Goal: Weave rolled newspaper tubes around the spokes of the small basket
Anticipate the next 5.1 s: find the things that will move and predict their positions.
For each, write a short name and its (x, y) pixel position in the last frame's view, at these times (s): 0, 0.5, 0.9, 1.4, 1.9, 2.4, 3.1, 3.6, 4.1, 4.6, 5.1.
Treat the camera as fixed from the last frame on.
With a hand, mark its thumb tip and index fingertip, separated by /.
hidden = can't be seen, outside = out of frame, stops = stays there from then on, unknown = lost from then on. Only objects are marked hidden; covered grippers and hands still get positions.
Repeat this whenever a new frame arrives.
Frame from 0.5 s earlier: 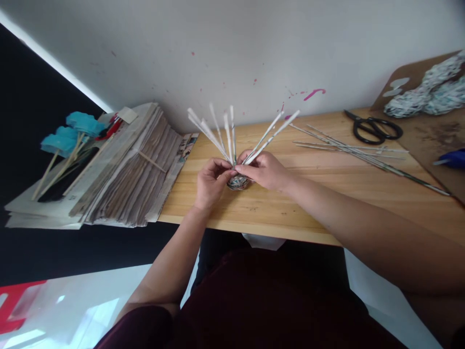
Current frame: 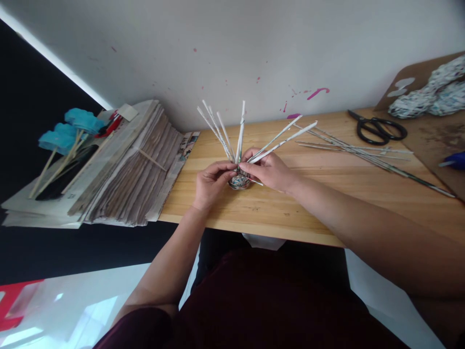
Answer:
right hand: (236, 166)/(244, 167) (236, 168)/(242, 167) (237, 160)/(242, 163) (234, 174)/(236, 167) (245, 160)/(247, 163) (243, 167)/(244, 160) (241, 166)/(247, 167) (241, 170)/(245, 171) stops

